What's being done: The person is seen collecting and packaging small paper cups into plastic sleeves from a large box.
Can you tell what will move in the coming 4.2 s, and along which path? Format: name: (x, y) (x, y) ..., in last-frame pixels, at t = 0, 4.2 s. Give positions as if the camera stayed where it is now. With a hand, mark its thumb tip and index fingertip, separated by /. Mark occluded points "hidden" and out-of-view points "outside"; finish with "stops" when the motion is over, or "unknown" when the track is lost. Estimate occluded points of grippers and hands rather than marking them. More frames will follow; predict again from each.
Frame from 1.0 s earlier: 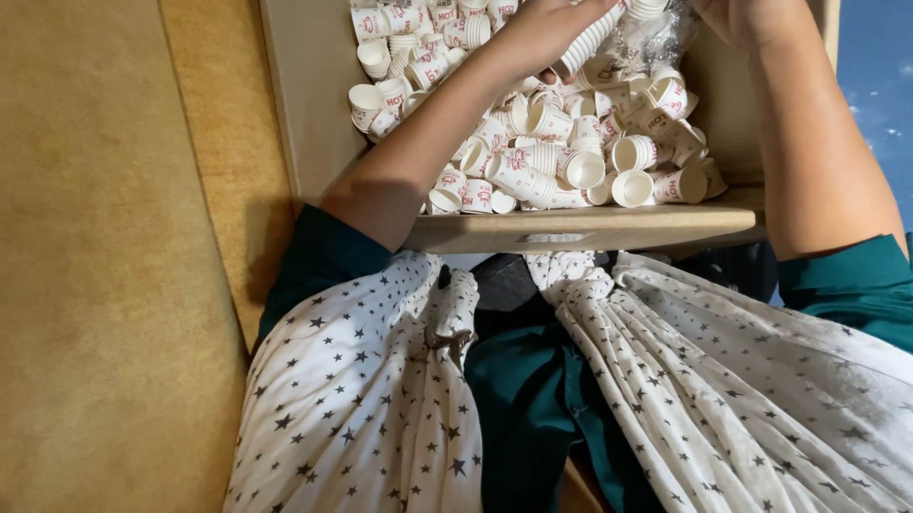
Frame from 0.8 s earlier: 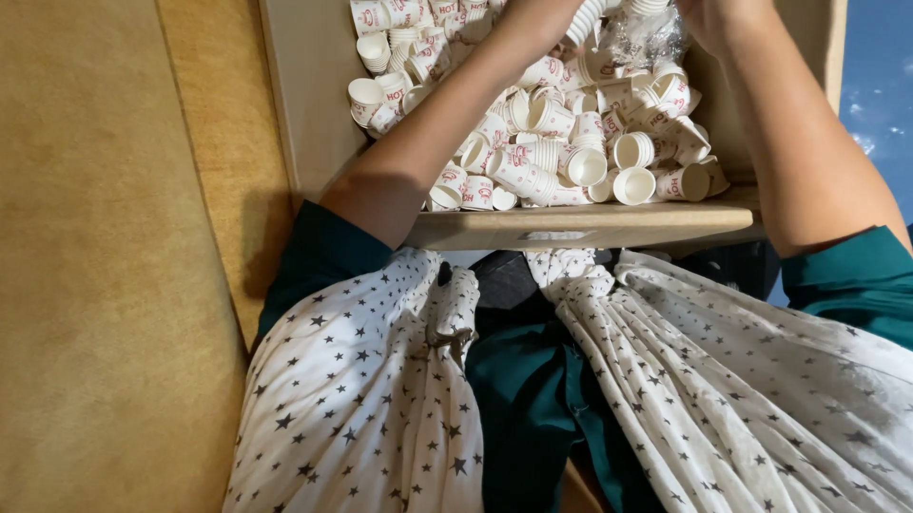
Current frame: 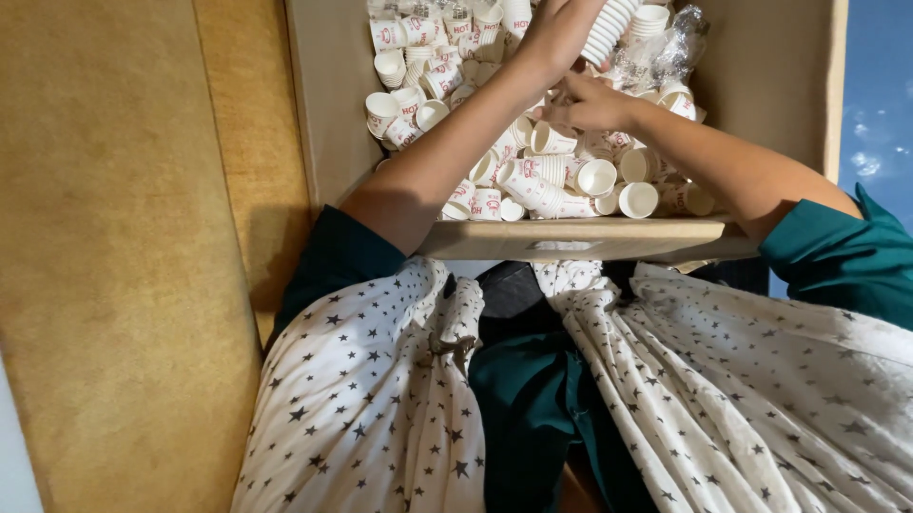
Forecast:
right hand: (537, 117)/(545, 90) (592, 115)/(606, 96)

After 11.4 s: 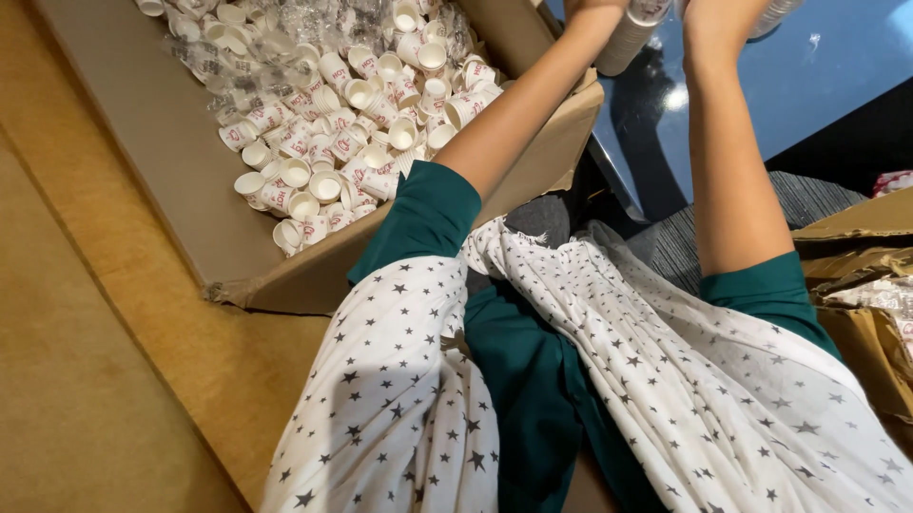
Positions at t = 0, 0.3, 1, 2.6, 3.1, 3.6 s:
tall stack of white paper cups: (632, 31) (639, 29) (667, 10) outside outside outside
right hand: outside outside (673, 9)/(685, 3) unknown

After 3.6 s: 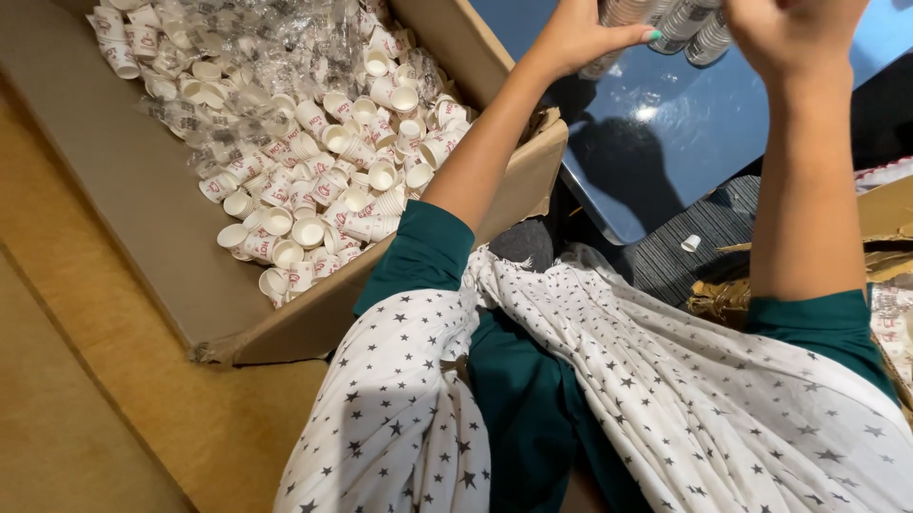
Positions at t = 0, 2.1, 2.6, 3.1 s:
left hand: (650, 44)/outside outside/(564, 19) unknown

